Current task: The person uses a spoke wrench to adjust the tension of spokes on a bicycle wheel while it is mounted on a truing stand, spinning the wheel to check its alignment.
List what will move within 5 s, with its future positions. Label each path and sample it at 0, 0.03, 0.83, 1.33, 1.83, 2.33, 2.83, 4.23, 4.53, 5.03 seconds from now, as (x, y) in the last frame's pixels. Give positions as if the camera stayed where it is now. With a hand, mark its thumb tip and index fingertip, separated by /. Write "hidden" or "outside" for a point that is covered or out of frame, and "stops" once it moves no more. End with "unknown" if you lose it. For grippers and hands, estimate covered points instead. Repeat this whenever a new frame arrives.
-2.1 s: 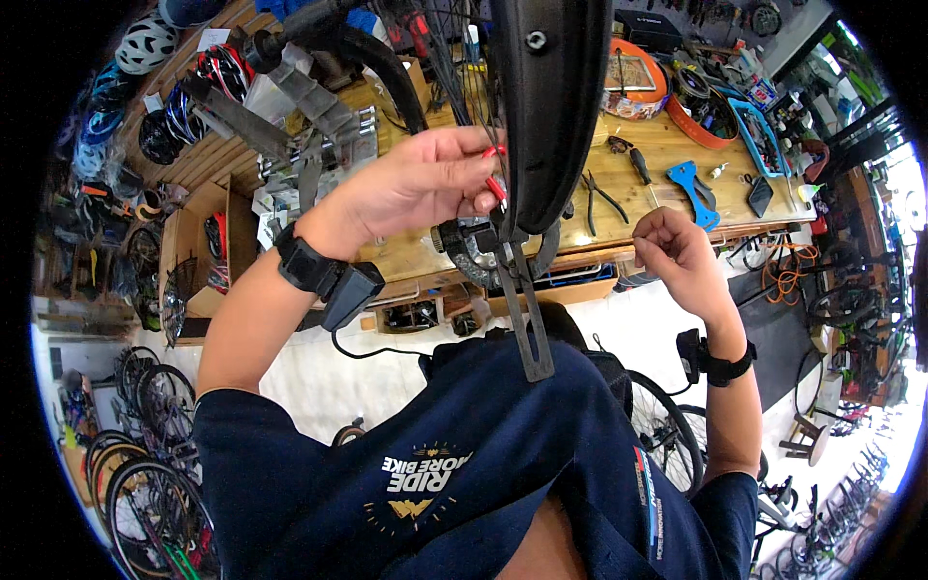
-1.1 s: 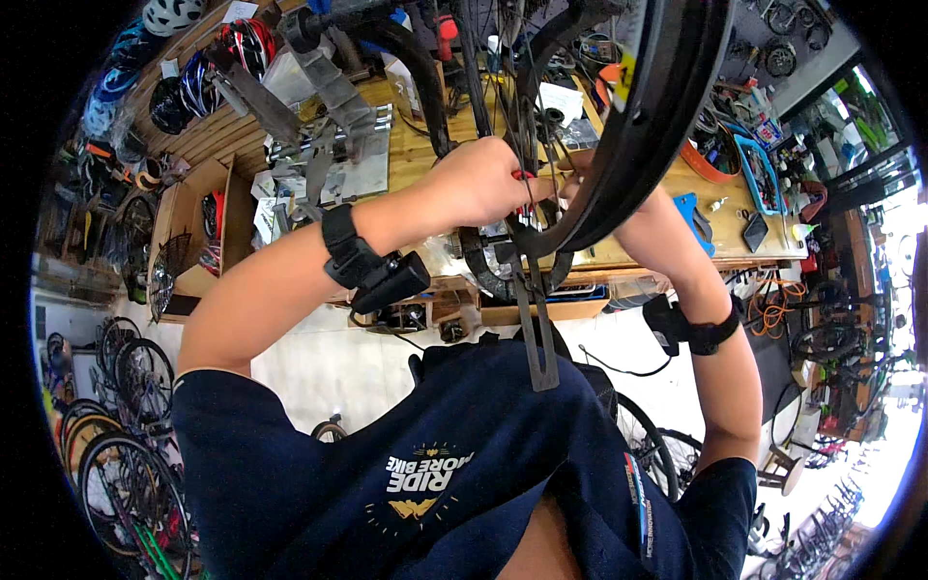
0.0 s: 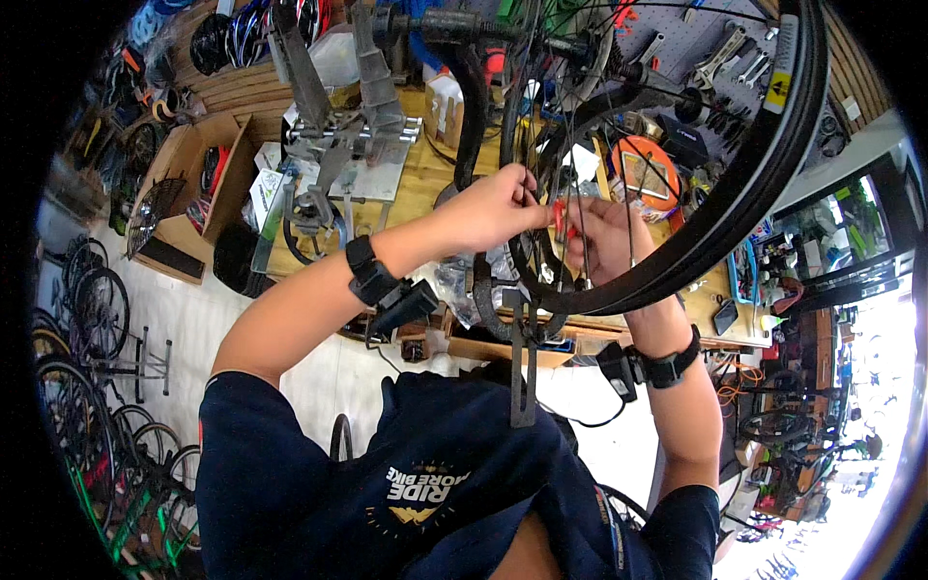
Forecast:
black bicycle wheel: (645, 101) (645, 101) (647, 117) (649, 108) (648, 105) (645, 122) (651, 120) stops
red spoke wrench: (563, 220) (571, 209) (614, 255) (614, 265) (611, 274) (605, 269) (617, 285) (623, 295) (618, 294) (616, 297)
left hand: (556, 215)/(533, 197) (556, 214)/(534, 195) (607, 114)/(612, 167) (597, 98)/(620, 135) (554, 167)/(569, 185) (634, 84)/(646, 109) (552, 191)/(526, 186) (584, 151)/(596, 162) (598, 92)/(618, 130) (548, 189)/(538, 200)
right hand: (577, 208)/(563, 209) (583, 197)/(572, 194) (623, 253)/(617, 235) (626, 264)/(621, 245) (619, 273)/(615, 253) (615, 267)/(608, 248) (625, 284)/(622, 264) (637, 294)/(632, 277) (631, 293)/(627, 275) (625, 306)/(620, 285)

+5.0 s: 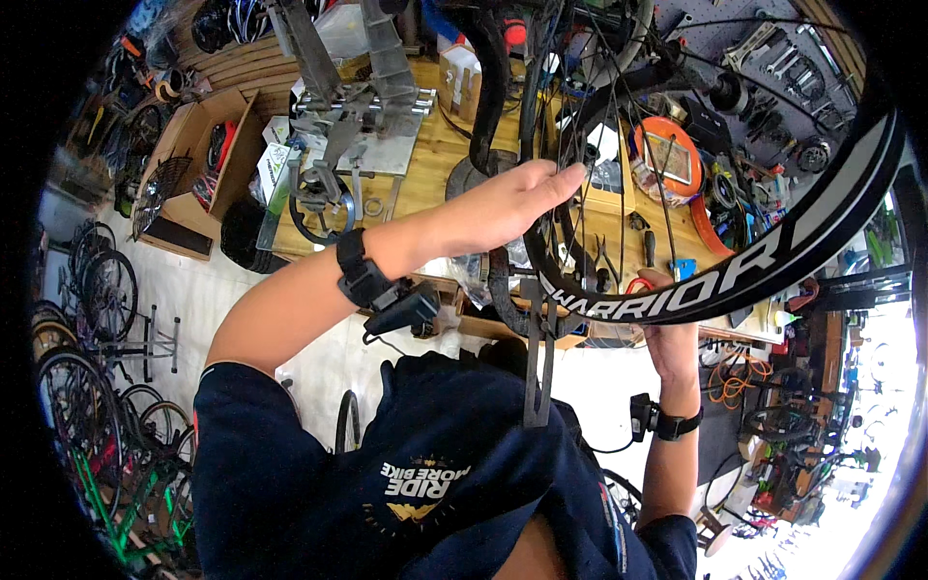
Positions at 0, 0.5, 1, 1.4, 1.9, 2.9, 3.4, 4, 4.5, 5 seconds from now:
black bicycle wheel: (689, 101) (705, 124) (671, 110) (721, 143) (724, 162) (670, 143) (662, 173) (686, 198) (667, 190) (642, 157)
red spoke wrench: (638, 287) (646, 309) (650, 321) (643, 318) (647, 327) (629, 335) (629, 338) (632, 341) (622, 337) (619, 337)
left hand: (576, 169)/(563, 179) (648, 5)/(671, 123) (567, 172)/(558, 174) outside (731, 78)/(744, 39) (592, 133)/(605, 154) (596, 45)/(634, 126) (675, 51)/(708, 67) (615, 52)/(638, 40) (554, 170)/(560, 139)
right hand: (648, 298)/(643, 274) (656, 306)/(653, 285) (663, 323)/(659, 303) (654, 321)/(650, 302) (659, 329)/(655, 310) (643, 335)/(640, 317) (645, 338)/(642, 319) (650, 345)/(648, 327) (638, 336)/(635, 318) (632, 337)/(629, 321)

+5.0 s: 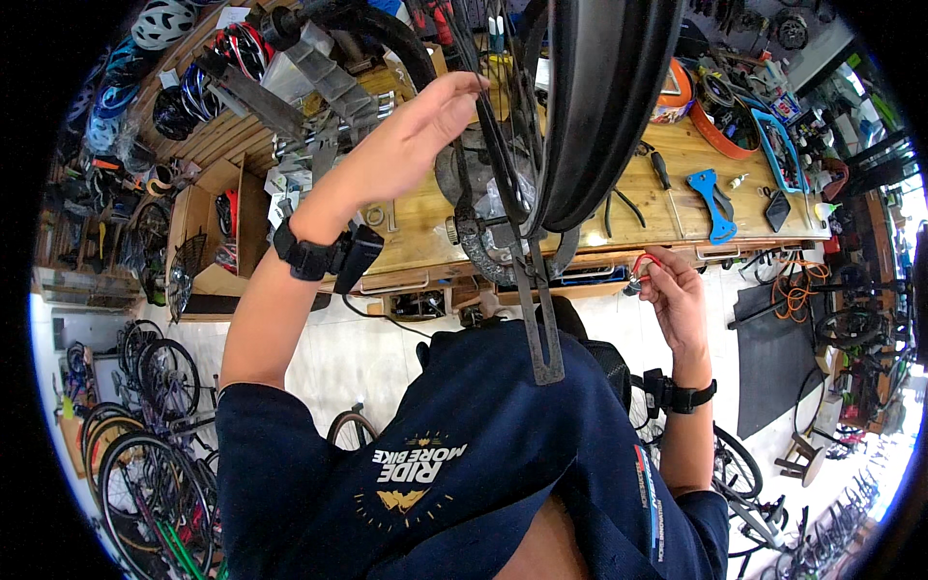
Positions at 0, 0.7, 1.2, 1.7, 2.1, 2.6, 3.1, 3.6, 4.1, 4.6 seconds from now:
black bicycle wheel: (568, 65) (577, 65) (584, 4) outside outside outside outside outside outside outside
red spoke wrench: (642, 270) (640, 274) (639, 243) (637, 202) (654, 203) (654, 210) (594, 163) (537, 165) (534, 157) (557, 127)
left hand: (476, 115)/(483, 85) (473, 152)/(549, 86) (496, 122)/(466, 82) (502, 118)/(496, 71) unknown
right hand: (656, 265)/(649, 250) (654, 271)/(647, 254) (668, 217)/(660, 195) (650, 213)/(642, 189) (664, 224)/(655, 193) (663, 232)/(658, 197) (592, 174)/(586, 150) (518, 166)/(531, 155) (498, 168)/(527, 149) (531, 149)/(547, 129)

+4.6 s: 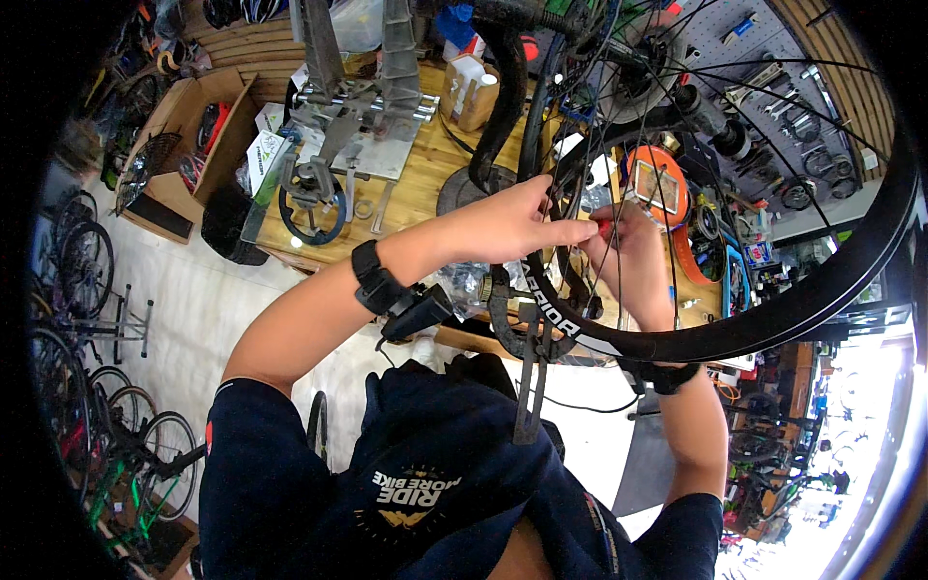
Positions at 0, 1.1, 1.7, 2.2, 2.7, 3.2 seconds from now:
black bicycle wheel: (703, 128) (694, 154) stops
red spoke wrench: (600, 231) hidden (557, 244) (562, 263) (570, 266) (576, 260)
left hand: (590, 236)/(559, 201) (571, 246)/(561, 235) (585, 269)/(539, 245) (568, 269)/(589, 259) (595, 283)/(553, 265) (575, 281)/(584, 267)
right hand: (572, 240)/(588, 226) (545, 264)/(555, 248) (595, 298)/(605, 254) (627, 349)/(631, 337) (618, 370)/(622, 362) (617, 285)/(617, 271)

